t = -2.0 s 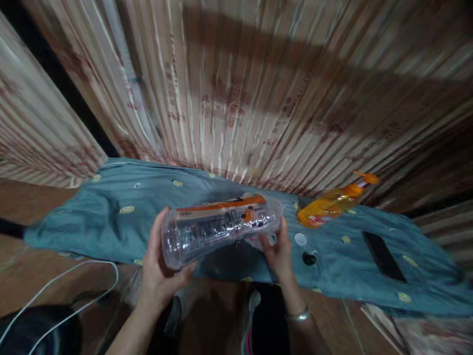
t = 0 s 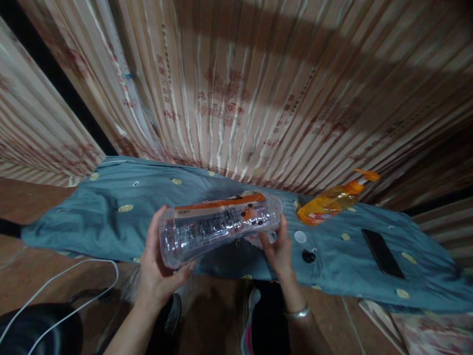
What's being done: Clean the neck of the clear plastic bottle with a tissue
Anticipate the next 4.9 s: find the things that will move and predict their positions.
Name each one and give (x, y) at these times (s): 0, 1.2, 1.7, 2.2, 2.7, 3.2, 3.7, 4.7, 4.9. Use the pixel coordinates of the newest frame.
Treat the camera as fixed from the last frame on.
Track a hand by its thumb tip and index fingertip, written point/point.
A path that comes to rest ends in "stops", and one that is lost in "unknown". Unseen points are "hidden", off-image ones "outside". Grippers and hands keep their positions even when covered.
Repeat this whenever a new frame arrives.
left hand: (199, 251)/(165, 207) (199, 251)/(165, 207) (199, 250)/(165, 207) (199, 251)/(165, 208) (193, 258)/(163, 210) (194, 265)/(160, 215) (198, 267)/(162, 215) (202, 266)/(164, 213) (201, 266)/(163, 214)

